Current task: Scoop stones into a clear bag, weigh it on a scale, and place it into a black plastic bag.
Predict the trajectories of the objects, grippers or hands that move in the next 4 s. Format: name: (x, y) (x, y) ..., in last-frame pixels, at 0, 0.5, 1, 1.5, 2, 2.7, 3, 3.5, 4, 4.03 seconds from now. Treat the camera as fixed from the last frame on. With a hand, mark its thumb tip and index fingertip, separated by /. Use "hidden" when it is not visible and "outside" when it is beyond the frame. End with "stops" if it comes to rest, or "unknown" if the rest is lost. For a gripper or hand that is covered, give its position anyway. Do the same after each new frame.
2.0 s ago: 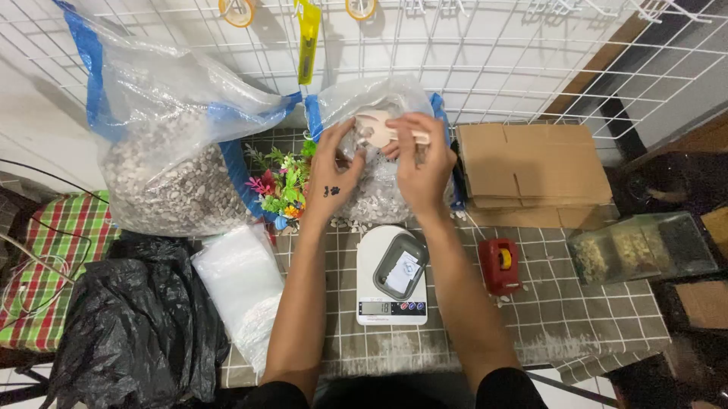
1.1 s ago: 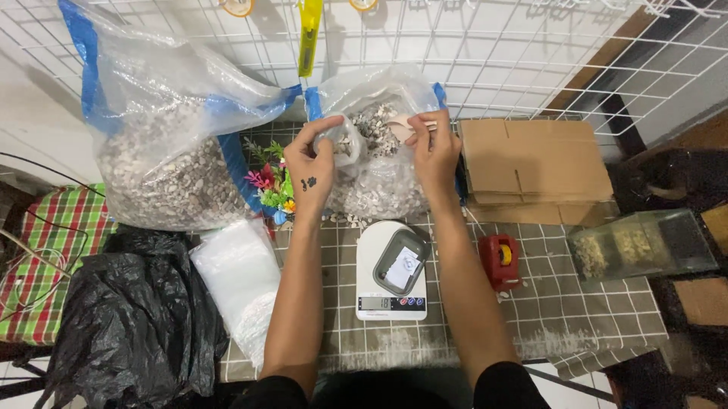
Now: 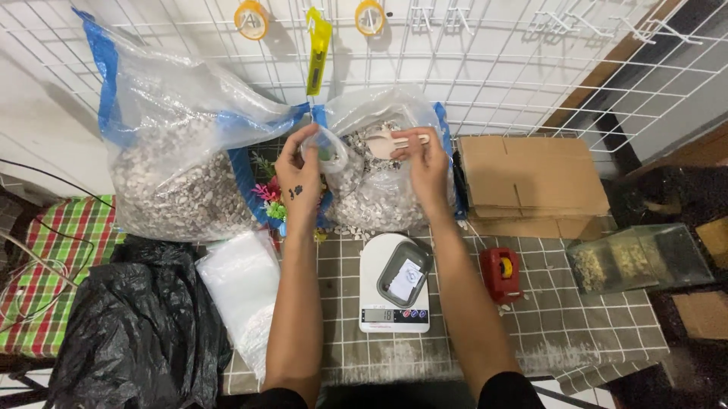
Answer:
pale pink plastic scoop: (394, 143) (403, 148) (400, 155) (403, 152) (443, 137) (389, 159) (389, 146) (406, 153) (405, 158) (406, 159)
small clear bag of stones: (333, 156) (330, 157) (332, 157) (342, 160) (347, 156) (358, 156) (355, 154) stops
left hand: (310, 147)/(315, 124) (309, 147)/(323, 135) (317, 148)/(327, 135) (334, 157)/(347, 154) (341, 162)/(356, 154) (347, 152)/(347, 126) (343, 150)/(337, 135) (328, 149)/(329, 158) (326, 146)/(324, 146) (325, 145)/(326, 146)
right hand: (417, 135)/(408, 134) (418, 132)/(414, 136) (420, 136)/(416, 143) (429, 139)/(431, 132) (480, 127)/(480, 125) (399, 149)/(399, 143) (397, 151)/(397, 144) (417, 135)/(417, 136) (422, 136)/(420, 139) (423, 137)/(421, 140)

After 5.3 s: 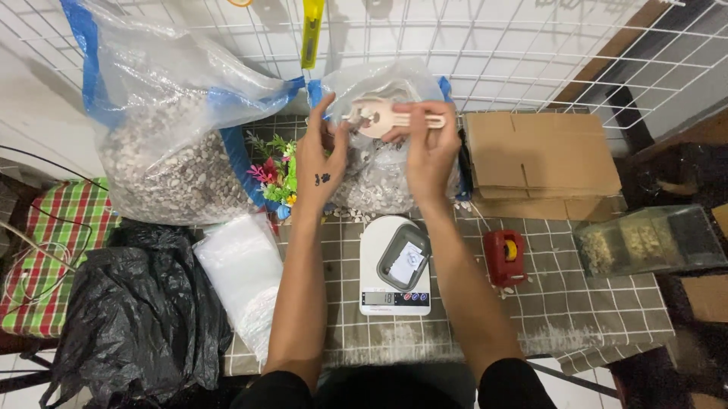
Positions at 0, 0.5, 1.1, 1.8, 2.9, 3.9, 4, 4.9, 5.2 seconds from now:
pale pink plastic scoop: (391, 118) (400, 116) (390, 154) (396, 174) (396, 174) (393, 164) (393, 156) (453, 244) (462, 249)
small clear bag of stones: (354, 131) (352, 128) (358, 148) (342, 182) (397, 256) (395, 225) (395, 223) (392, 231) (384, 231)
dark grey container with white label: (405, 257) (405, 257) (405, 257) (368, 249) (306, 258) stops
left hand: (340, 125)/(334, 100) (374, 148)/(338, 106) (363, 136)/(361, 133) (336, 162)/(329, 161) (413, 230)/(404, 230) (388, 173)/(389, 173) (389, 175)/(387, 176) (390, 201)/(391, 201) (388, 207)/(396, 200)
right hand: (421, 108)/(416, 106) (418, 108)/(422, 104) (404, 167)/(405, 129) (380, 225)/(378, 217) (433, 191)/(430, 200) (408, 158)/(414, 150) (402, 154)/(412, 145) (477, 176)/(473, 188) (483, 186)/(484, 193)

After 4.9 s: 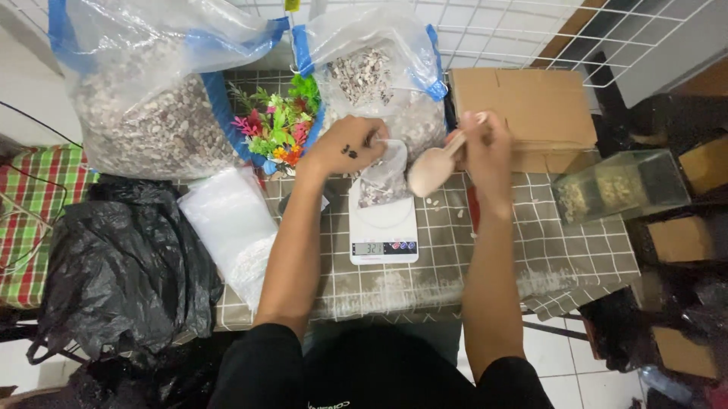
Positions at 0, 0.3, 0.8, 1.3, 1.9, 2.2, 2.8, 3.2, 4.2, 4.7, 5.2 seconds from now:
pale pink plastic scoop: (445, 158) (454, 158) (429, 170) (441, 179) (450, 188) (442, 191) (433, 183) (472, 175) (477, 131) (441, 161) (424, 167)
small clear bag of stones: (382, 178) (375, 174) (378, 186) (388, 189) (389, 193) (379, 191) (386, 191) (393, 187) (385, 187) stops
left hand: (380, 145)/(381, 147) (379, 146)/(386, 140) (400, 150)/(410, 132) (376, 185)/(374, 173) (375, 187)/(379, 181) (357, 186)/(361, 180) (386, 209)/(375, 179) (375, 196)/(383, 170) (329, 141)/(336, 130) (361, 165)/(361, 166) (385, 196)/(381, 169)
right hand: (466, 113)/(461, 127) (472, 120)/(471, 130) (444, 144)/(445, 152) (469, 144)/(463, 154) (480, 155)/(474, 159) (458, 150)/(451, 154) (451, 144)/(445, 152) (498, 148)/(490, 154) (516, 118)/(501, 116) (457, 116)/(450, 125) (445, 117)/(435, 127)

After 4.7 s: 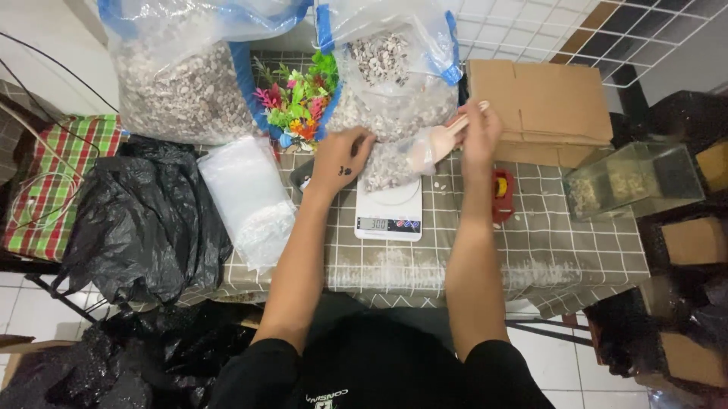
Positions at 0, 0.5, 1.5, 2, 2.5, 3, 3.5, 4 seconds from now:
pale pink plastic scoop: (449, 134) (432, 136) (472, 123) (435, 83) (469, 132) (434, 135) (428, 141) (452, 133)
left hand: (373, 140)/(374, 142) (393, 169)/(392, 144) (372, 124)/(373, 137) (321, 113)/(335, 116) (361, 124)/(364, 131) (390, 186)/(391, 143) (393, 179)/(391, 147) (385, 162)/(385, 152)
right hand: (471, 101)/(463, 110) (458, 99)/(448, 110) (511, 108)/(502, 114) (432, 100)/(435, 86) (513, 100)/(497, 100) (459, 103)/(456, 102) (448, 104)/(440, 113) (479, 106)/(473, 108)

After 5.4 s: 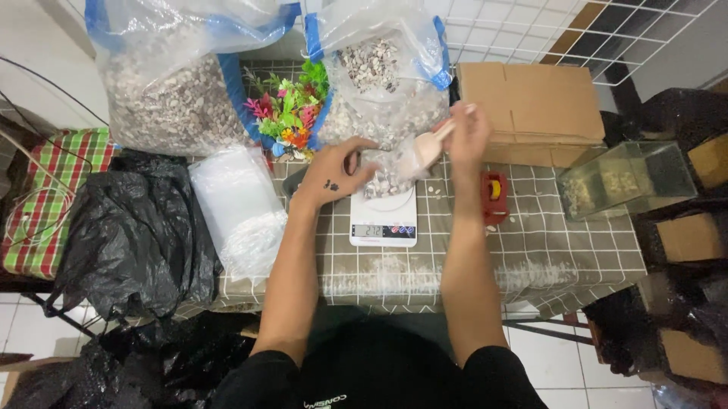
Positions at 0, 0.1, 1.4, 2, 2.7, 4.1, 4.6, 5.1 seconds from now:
pale pink plastic scoop: (435, 141) (424, 144) (413, 147) (441, 136) (415, 93) (444, 140) (418, 146) (420, 141)
small clear bag of stones: (390, 173) (388, 175) (391, 173) (403, 163) (390, 159) (396, 170) (387, 175) (388, 170)
left hand: (373, 169)/(376, 150) (372, 178)/(377, 156) (386, 197)/(384, 156) (401, 163)/(402, 129) (377, 142)/(370, 111) (391, 188)/(387, 157) (371, 177)/(382, 157) (372, 166)/(381, 154)
right hand: (457, 104)/(455, 110) (452, 105)/(445, 110) (430, 110)/(422, 118) (476, 109)/(465, 106) (423, 110)/(419, 96) (473, 104)/(466, 112) (440, 111)/(432, 120) (455, 113)/(443, 121)

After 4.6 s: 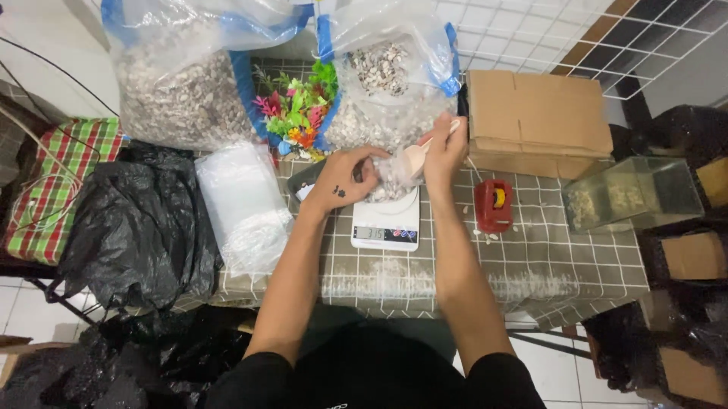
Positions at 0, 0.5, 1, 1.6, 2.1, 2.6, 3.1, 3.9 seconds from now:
pale pink plastic scoop: (423, 150) (426, 145) (452, 143) (435, 83) (484, 125) (453, 146) (427, 149) (420, 151)
left hand: (375, 179)/(387, 160) (376, 168)/(386, 156) (389, 155)/(401, 147) (352, 142)/(365, 137) (330, 129)/(337, 122) (374, 159)/(378, 150) (390, 213)/(385, 153) (389, 190)/(386, 153)
right hand: (447, 116)/(438, 125) (462, 119)/(450, 127) (490, 119)/(478, 125) (436, 111)/(439, 89) (538, 120)/(523, 119) (490, 113)/(474, 115) (455, 113)/(442, 119) (445, 115)/(429, 128)

